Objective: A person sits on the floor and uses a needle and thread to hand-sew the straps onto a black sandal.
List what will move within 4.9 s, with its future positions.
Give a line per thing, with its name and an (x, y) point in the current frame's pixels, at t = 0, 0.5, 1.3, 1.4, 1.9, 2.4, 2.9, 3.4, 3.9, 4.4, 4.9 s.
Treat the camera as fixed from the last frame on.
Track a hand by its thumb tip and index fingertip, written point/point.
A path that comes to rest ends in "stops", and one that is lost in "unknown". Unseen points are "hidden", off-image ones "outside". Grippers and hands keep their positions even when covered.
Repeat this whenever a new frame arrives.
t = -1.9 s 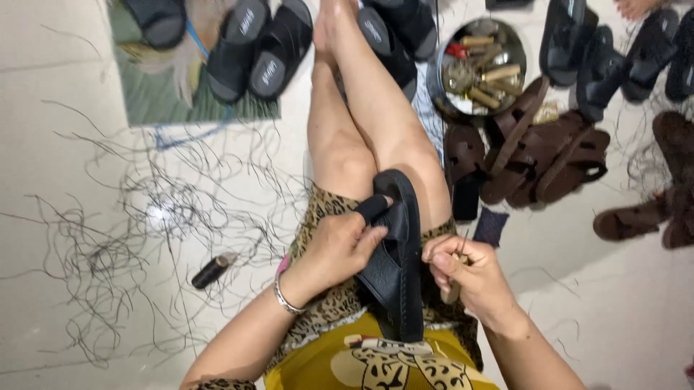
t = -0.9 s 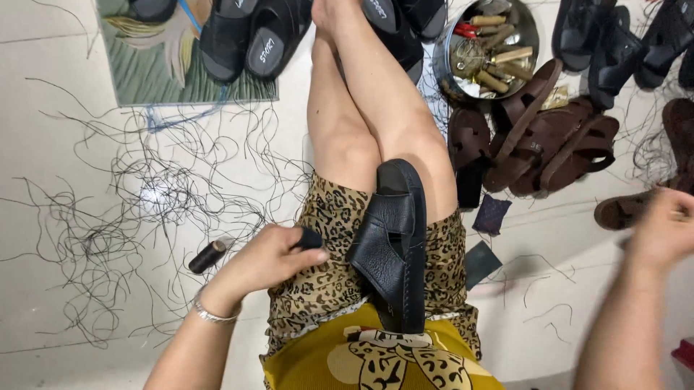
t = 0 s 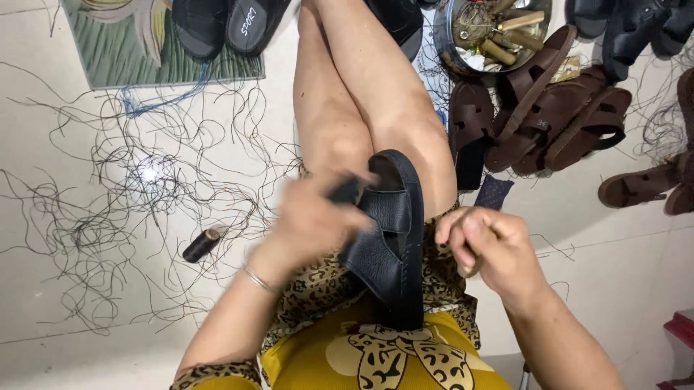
wooden-handled sewing awl: (550, 225) (442, 244) (450, 234) (449, 231) (423, 232) (418, 229) (493, 239) (459, 239) (428, 238) (447, 244) (467, 249)
left hand: (373, 226)/(374, 186) (194, 185)/(180, 189) (401, 258)/(403, 186) (400, 261)/(402, 186) (404, 249)/(390, 222) (386, 235)/(394, 232) (370, 227)/(369, 236) (369, 210)/(368, 180) (380, 245)/(389, 200) (318, 254)/(284, 269) (222, 126)/(262, 150)
right hand: (472, 217)/(459, 248) (455, 260)/(431, 235) (466, 255)/(432, 222) (460, 247)/(427, 222) (428, 237)/(425, 225) (431, 233)/(425, 222) (508, 252)/(482, 219) (463, 238)/(454, 254) (422, 249)/(410, 238) (675, 191)/(681, 179) (446, 248)/(433, 249)

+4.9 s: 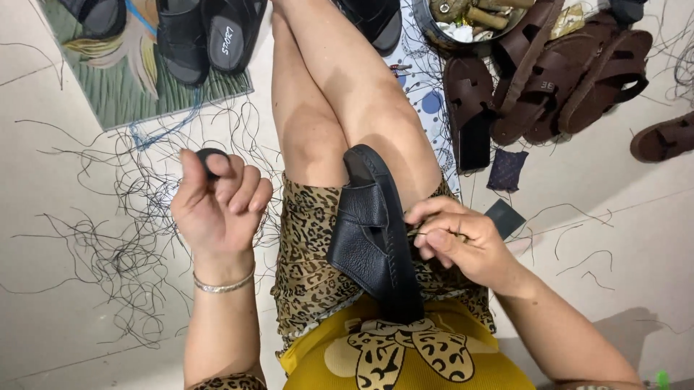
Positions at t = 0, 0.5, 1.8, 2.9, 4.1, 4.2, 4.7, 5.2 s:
black leather sandal: (376, 235) (380, 222) (374, 237) (370, 233) (372, 225) (367, 227) (371, 233) (371, 233)
wooden-handled sewing awl: (450, 235) (459, 240) (439, 219) (410, 218) (478, 206) (484, 205) (493, 216) (460, 219)
left hand: (182, 153)/(217, 169) (414, 261)/(381, 255) (372, 214)/(348, 204) (376, 203)/(346, 202) (358, 223)/(356, 189) (335, 213)/(335, 212) (328, 212)/(325, 192) (326, 209)/(323, 187)
right hand: (429, 236)/(416, 239) (420, 244)/(411, 247) (452, 234)/(408, 220) (415, 225)/(413, 205) (498, 200)/(453, 176) (507, 217)/(463, 187) (463, 213)/(457, 217) (427, 213)/(422, 212)

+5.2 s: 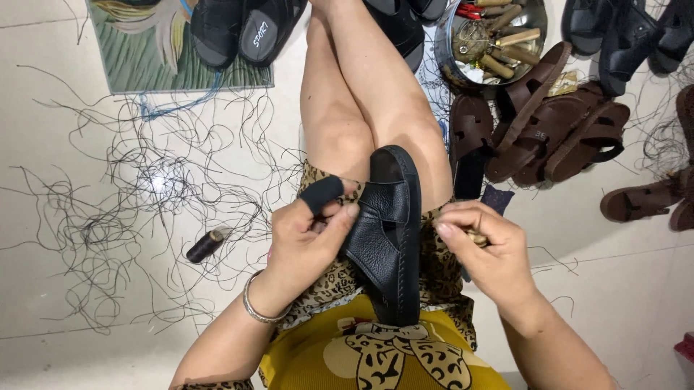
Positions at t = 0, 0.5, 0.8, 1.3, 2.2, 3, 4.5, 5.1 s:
black leather sandal: (388, 236) (388, 236) (388, 236) (388, 236) (388, 236) (388, 236) (421, 184) (419, 184)
black sewing thread: (432, 211) (432, 212) (430, 214) (430, 214) (432, 211) hidden (357, 142) (357, 142)
left hand: (352, 207)/(353, 185) (368, 219)/(367, 197) (360, 217)/(361, 196) (362, 222)/(361, 198) (372, 229)/(380, 210) (198, 159)/(236, 178) (432, 300)/(384, 196) (427, 300)/(380, 200)
right hand: (441, 227)/(436, 225) (449, 224)/(442, 229) (431, 227)/(436, 222) (434, 220)/(435, 223) (448, 209)/(444, 200) (434, 243)/(427, 241) (434, 225)/(432, 219) (432, 224)/(434, 226)

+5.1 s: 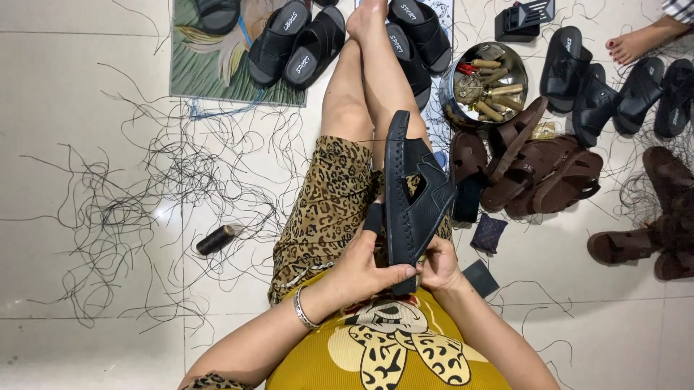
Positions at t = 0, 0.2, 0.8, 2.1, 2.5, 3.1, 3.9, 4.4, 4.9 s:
black leather sandal: (414, 199) (412, 201) (392, 195) (394, 200) (386, 213) (392, 207) (390, 215) (391, 216) (399, 219)
wooden-handled sewing awl: hidden (421, 265) (435, 258) (435, 273) hidden hidden (438, 210) (428, 207) hidden
left hand: (422, 275)/(384, 193) (421, 272)/(394, 221) (378, 235)/(376, 221) (381, 243)/(378, 235) (364, 270)/(358, 273) (375, 206)/(372, 183) (388, 244)/(410, 165) (397, 234)/(389, 207) (395, 227)/(366, 216)
right hand: (423, 246)/(425, 247) (420, 247)/(416, 238) (396, 262)/(428, 208) (402, 266)/(427, 223) (425, 263)/(424, 237) (463, 236)/(447, 206) (451, 226)/(415, 206) (453, 229)/(421, 194) (429, 217)/(426, 213)

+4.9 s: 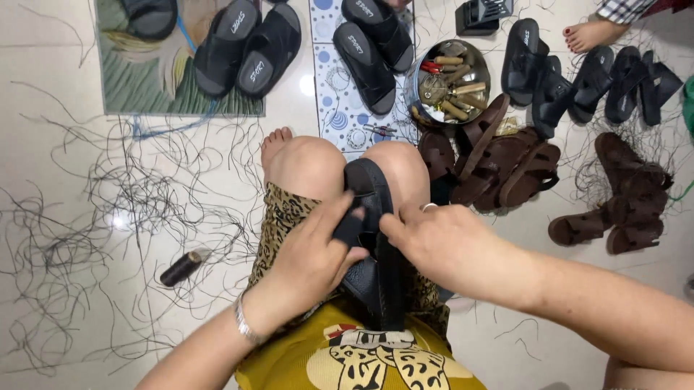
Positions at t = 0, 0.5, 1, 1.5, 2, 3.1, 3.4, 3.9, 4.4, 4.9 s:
black leather sandal: (374, 244) (365, 247) (358, 242) (375, 236) (370, 247) stops
wooden-handled sewing awl: hidden hidden hidden hidden (478, 247) (447, 239) (455, 263) (449, 258) (443, 253) (438, 248)
left hand: (371, 248)/(339, 238) (336, 265)/(327, 271) (363, 309)/(370, 280) (363, 246)/(351, 202) (353, 257)/(353, 217) (341, 253)/(346, 225) (330, 254)/(336, 228) (248, 231)/(249, 236) (320, 254)/(329, 230) (349, 246)/(340, 213)
right hand: (405, 228)/(402, 224) (401, 248)/(395, 236) (397, 236)/(395, 230) (407, 218)/(394, 214) (486, 268)/(443, 243) (428, 244)/(426, 244) (427, 272)/(430, 260) (505, 205)/(499, 197) (567, 198)/(575, 179) (409, 254)/(406, 251)

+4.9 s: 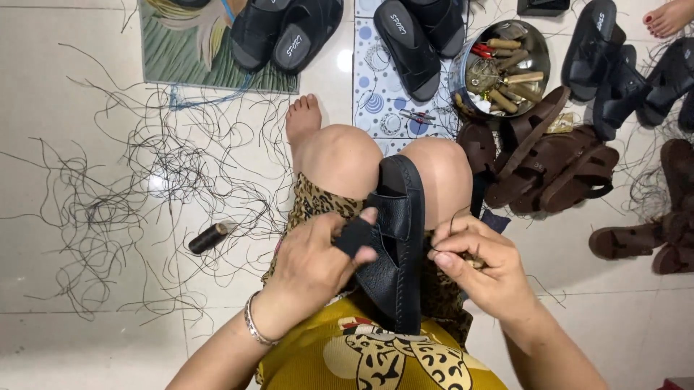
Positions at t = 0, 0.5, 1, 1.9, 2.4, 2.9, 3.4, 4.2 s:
black leather sandal: (395, 245) (395, 245) (395, 245) (405, 235) (404, 233) (397, 241) (400, 234) (404, 245)
wooden-handled sewing awl: (468, 259) hidden hidden (462, 224) (424, 223) hidden hidden (528, 248)
black sewing thread: (453, 219) (456, 206) (453, 206) (453, 206) (429, 213) (406, 219) (384, 224) (452, 218)
left hand: (373, 247)/(368, 210) (355, 259)/(328, 286) (386, 267)/(365, 186) (411, 266)/(412, 185) (406, 264)/(400, 180) (375, 285)/(350, 297) (382, 240)/(377, 222) (384, 244)/(382, 194)
right hand: (437, 260)/(433, 256) (453, 215)/(444, 227) (471, 251)/(450, 225) (481, 255)/(440, 211) (431, 229)/(438, 219) (456, 243)/(433, 221) (437, 218)/(432, 213) (514, 265)/(501, 214)

